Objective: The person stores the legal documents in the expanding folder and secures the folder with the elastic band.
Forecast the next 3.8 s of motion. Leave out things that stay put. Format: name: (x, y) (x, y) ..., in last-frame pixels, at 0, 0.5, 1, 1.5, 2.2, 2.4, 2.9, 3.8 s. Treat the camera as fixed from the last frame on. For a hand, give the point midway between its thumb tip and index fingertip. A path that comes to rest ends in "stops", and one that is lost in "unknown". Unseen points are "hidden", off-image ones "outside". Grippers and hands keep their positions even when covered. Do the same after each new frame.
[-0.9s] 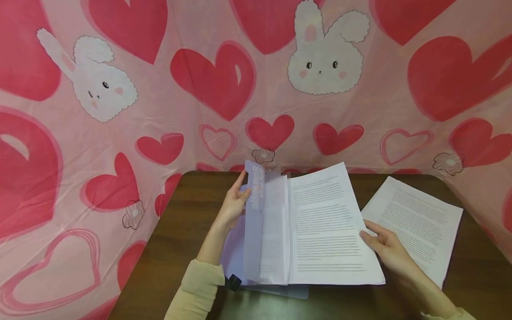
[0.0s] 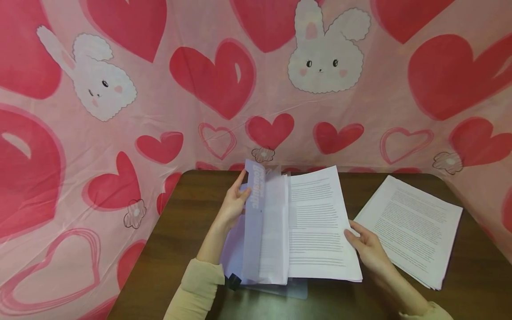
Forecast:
stack of printed documents: (315, 227) (306, 227) (297, 227) (293, 232) hidden hidden hidden hidden
right hand: (345, 228) (321, 231) (304, 230) (291, 233) (310, 230) (336, 227) (374, 233) unknown

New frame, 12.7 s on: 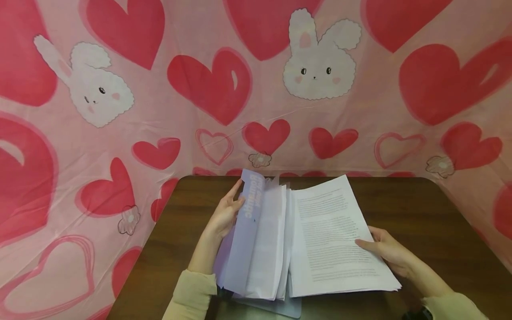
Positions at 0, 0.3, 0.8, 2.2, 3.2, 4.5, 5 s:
stack of printed documents: (335, 240) (329, 241) (328, 232) (310, 237) (303, 238) (299, 241) (298, 242)
right hand: (352, 241) (351, 238) (350, 232) (324, 239) (308, 238) (290, 245) (292, 242)

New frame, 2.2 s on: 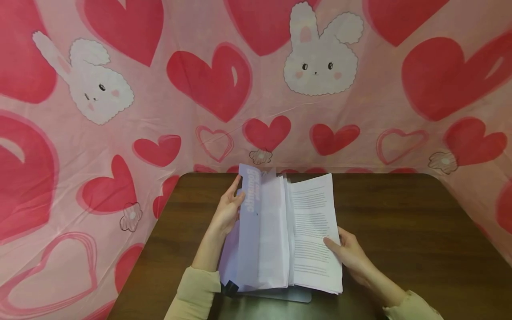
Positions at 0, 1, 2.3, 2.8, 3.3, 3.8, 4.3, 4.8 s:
purple expanding folder: (253, 240) (254, 240) (258, 244) (259, 244) (261, 245) (265, 245) stops
stack of printed documents: (311, 234) (304, 235) (300, 238) (299, 239) hidden hidden hidden hidden
left hand: (241, 183) (241, 186) (248, 192) (249, 193) (251, 195) (258, 198) (276, 203) (294, 209)
right hand: (325, 236) (309, 235) (291, 242) (293, 239) (291, 242) (298, 238) (315, 233) (326, 244)

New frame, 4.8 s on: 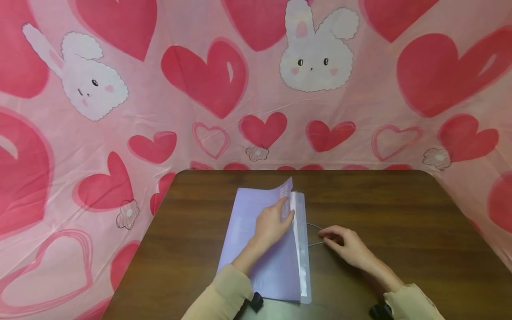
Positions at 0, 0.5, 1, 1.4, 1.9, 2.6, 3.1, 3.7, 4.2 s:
left hand: (291, 206) (294, 225) (282, 234) (252, 235) (238, 234) stops
right hand: (322, 240) (321, 243) (324, 244) (324, 244) (322, 241) (324, 246) (321, 243) (332, 243) (331, 246)

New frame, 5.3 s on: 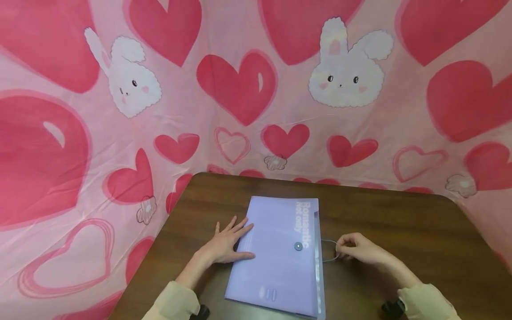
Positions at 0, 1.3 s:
right hand: (338, 253) (306, 252)

